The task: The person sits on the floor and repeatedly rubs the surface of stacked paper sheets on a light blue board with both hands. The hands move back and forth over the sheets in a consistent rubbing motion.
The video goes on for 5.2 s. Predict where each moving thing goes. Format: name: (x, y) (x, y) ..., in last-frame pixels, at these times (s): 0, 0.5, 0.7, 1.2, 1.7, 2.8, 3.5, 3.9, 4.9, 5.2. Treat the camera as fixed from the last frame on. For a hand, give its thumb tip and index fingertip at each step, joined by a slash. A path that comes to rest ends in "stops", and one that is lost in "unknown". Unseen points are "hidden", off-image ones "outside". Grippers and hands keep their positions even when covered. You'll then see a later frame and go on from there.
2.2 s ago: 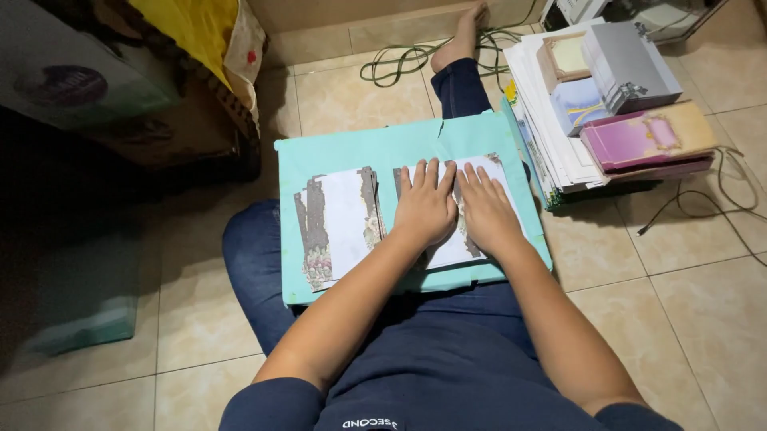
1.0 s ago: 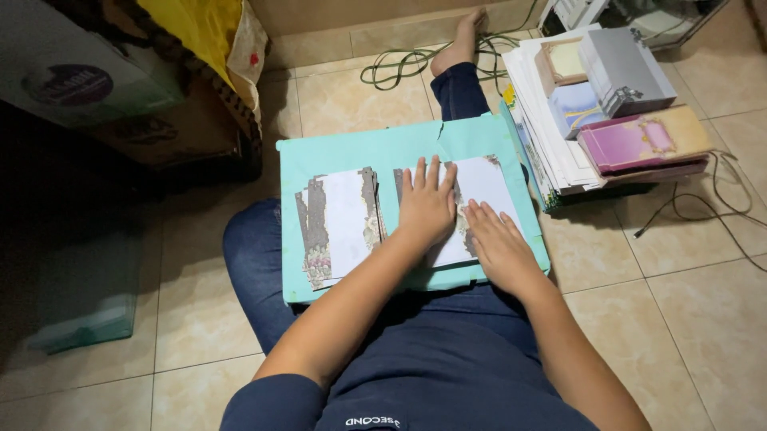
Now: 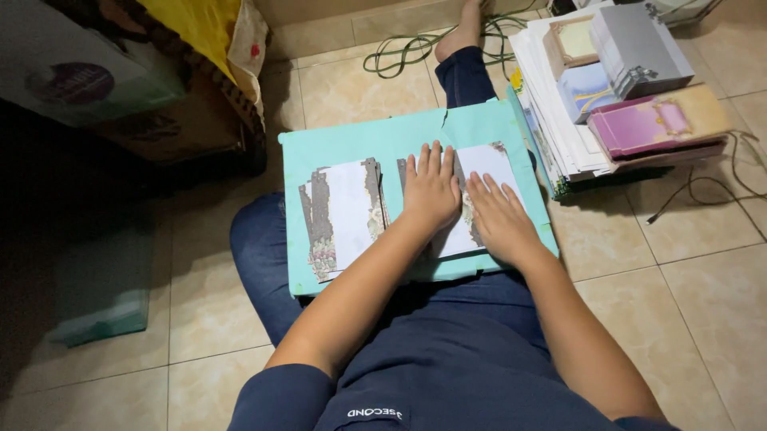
white card with gray floral border: (441, 206) (439, 204) (442, 204) (443, 206) (442, 202) (344, 217) (337, 211) stops
white card with gray floral border: (477, 190) (477, 190) (477, 190) (477, 190) (477, 190) (477, 190) (460, 191) (463, 187) (438, 195) (438, 195)
left hand: (455, 177)/(449, 150) (454, 184)/(441, 157) (454, 180)/(439, 153) (466, 227)/(458, 192) (468, 268)/(487, 225) (374, 267)/(380, 244) (472, 247)/(478, 219) (470, 248)/(478, 218) (463, 186)/(460, 153) (456, 182)/(455, 152)
right hand: (475, 210)/(466, 183) (462, 169)/(453, 145) (471, 196)/(463, 171) (469, 184)/(459, 158) (496, 198)/(487, 176) (497, 204)/(497, 185) (520, 192)/(524, 182) (510, 194)/(526, 171) (481, 217)/(466, 193) (477, 191)/(461, 162)

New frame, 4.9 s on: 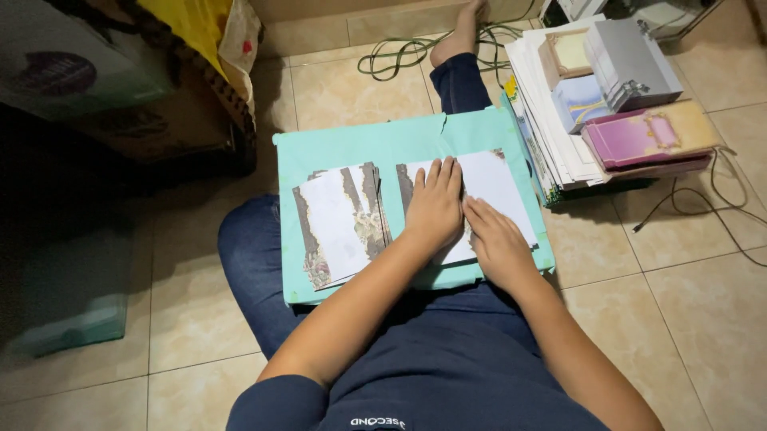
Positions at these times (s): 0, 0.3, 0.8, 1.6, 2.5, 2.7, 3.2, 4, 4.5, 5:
left hand: (459, 199)/(457, 166) (453, 195)/(452, 164) (452, 192)/(445, 163) (459, 192)/(454, 162) (452, 188)/(447, 158) (457, 218)/(459, 187) (461, 197)/(458, 170) (460, 208)/(452, 178) (458, 198)/(453, 168) (460, 205)/(456, 174)
right hand: (477, 232)/(463, 207) (473, 205)/(458, 175) (468, 192)/(458, 165) (477, 241)/(469, 210) (477, 252)/(463, 222) (470, 232)/(461, 204) (480, 248)/(470, 218) (468, 215)/(461, 187) (478, 236)/(466, 206) (472, 215)/(463, 188)

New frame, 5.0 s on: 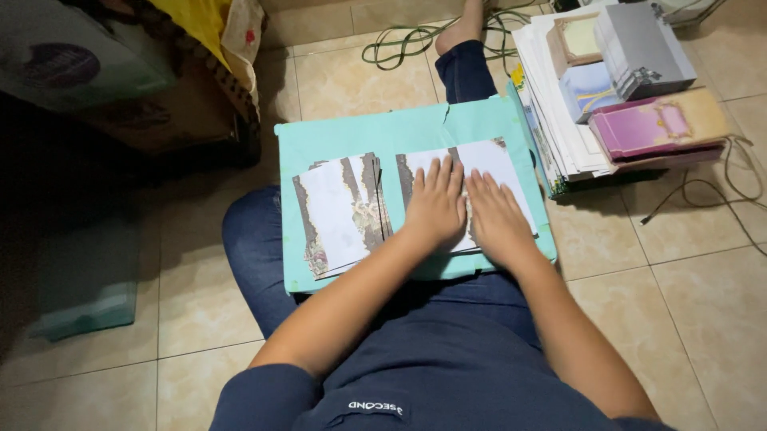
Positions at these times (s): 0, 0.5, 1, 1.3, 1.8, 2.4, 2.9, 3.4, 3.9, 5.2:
white card with gray floral border: (437, 202) (434, 204) (433, 202) (427, 222) (351, 216) (339, 207) stops
white card with gray floral border: (486, 188) (486, 188) (486, 188) (486, 188) (486, 188) (456, 204) (444, 199) (431, 200) stops
left hand: (464, 198)/(460, 166) (462, 206)/(457, 174) (467, 228)/(478, 194) (448, 274)/(467, 228) (371, 272)/(385, 239) (465, 213)/(459, 180) (453, 190)/(463, 174) (456, 195)/(458, 165) (453, 192)/(452, 158) (460, 203)/(458, 171)
right hand: (476, 208)/(468, 180) (466, 187)/(458, 160) (492, 193)/(474, 182) (492, 194)/(476, 182) (493, 196)/(482, 187) (498, 206)/(521, 190) (501, 208)/(472, 185) (473, 218)/(460, 201) (467, 191)/(456, 165) (469, 197)/(462, 168)

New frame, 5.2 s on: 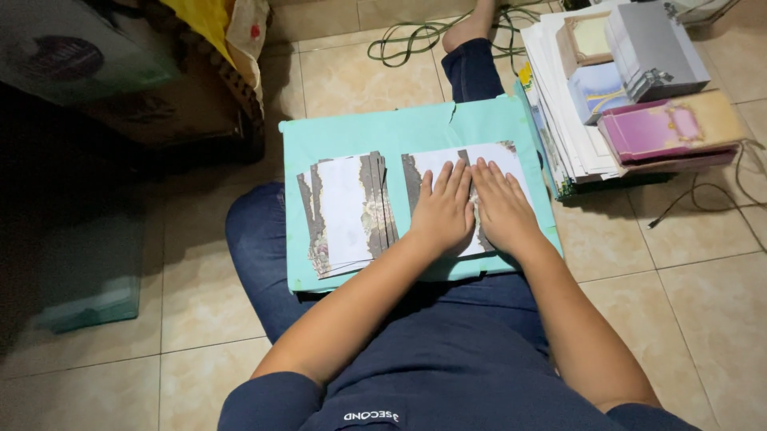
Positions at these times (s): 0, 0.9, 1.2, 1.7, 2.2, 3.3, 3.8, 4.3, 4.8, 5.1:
white card with gray floral border: (443, 204) (446, 203) (445, 195) (444, 200) (441, 200) (445, 203) (356, 207) stops
white card with gray floral border: (500, 178) (500, 178) (500, 178) (500, 178) (500, 178) (500, 178) (500, 178) (469, 196) (481, 199) (461, 200)
left hand: (471, 204)/(469, 171) (476, 175)/(471, 145) (470, 193)/(467, 159) (468, 170)/(463, 140) (470, 192)/(467, 159) (458, 257)/(482, 232) (368, 266)/(390, 239) (471, 224)/(476, 205) (472, 201)/(474, 190) (456, 196)/(434, 151)
right hand: (480, 198)/(473, 168) (491, 223)/(484, 195) (484, 198)/(478, 171) (494, 231)/(478, 201) (479, 194)/(474, 164) (486, 165)/(480, 137) (480, 171)/(481, 149) (536, 191)/(543, 179) (523, 201)/(490, 190) (482, 211)/(475, 201)

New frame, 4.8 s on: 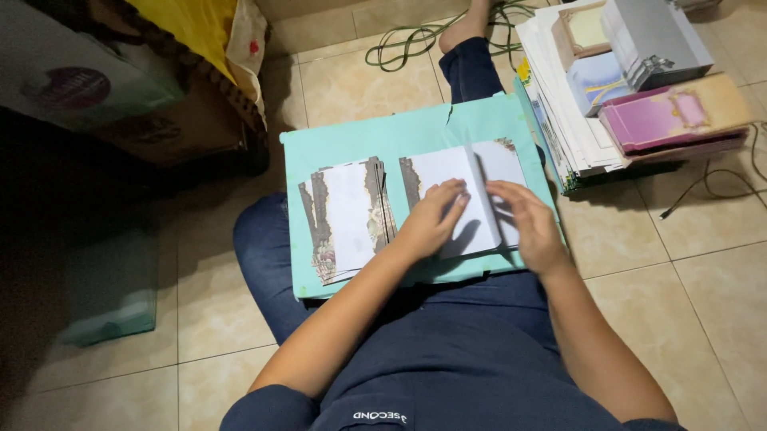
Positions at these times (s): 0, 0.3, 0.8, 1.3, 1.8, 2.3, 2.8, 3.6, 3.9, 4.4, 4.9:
white card with gray floral border: (453, 204) (439, 204) (436, 206) (435, 203) (433, 198) (436, 195) (435, 202) stops
left hand: (467, 202)/(469, 191) (450, 199)/(427, 155) (467, 191)/(467, 155) (464, 186)/(459, 154) (464, 181)/(455, 150) (463, 171)/(461, 140) (465, 191)/(465, 160) (462, 179)/(462, 149) (461, 174)/(461, 145) (465, 181)/(465, 153) (468, 180)/(460, 149)
right hand: (514, 201)/(483, 191) (478, 212)/(470, 203) (487, 226)/(472, 205) (476, 189)/(467, 162) (478, 190)/(469, 165) (484, 216)/(474, 186) (475, 195)/(469, 166) (481, 204)/(468, 176) (484, 222)/(471, 195) (486, 227)/(478, 197) (478, 202)/(472, 174)

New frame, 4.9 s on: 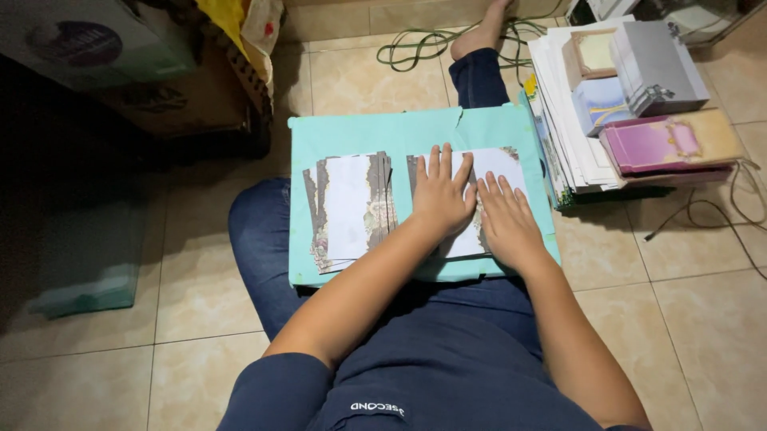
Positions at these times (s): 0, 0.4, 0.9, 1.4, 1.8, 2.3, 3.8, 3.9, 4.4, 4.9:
left hand: (475, 187)/(469, 156) (473, 184)/(469, 154) (470, 179)/(460, 151) (467, 178)/(459, 148) (469, 180)/(465, 152) (471, 171)/(472, 146) (472, 182)/(462, 152) (470, 182)/(461, 152) (468, 181)/(464, 151) (481, 182)/(482, 153)
right hand: (483, 211)/(479, 182) (484, 203)/(478, 176) (489, 218)/(474, 190) (489, 205)/(471, 175) (488, 199)/(481, 172) (489, 220)/(484, 192) (485, 190)/(478, 162) (483, 184)/(475, 157) (493, 232)/(485, 202) (491, 211)/(485, 183)

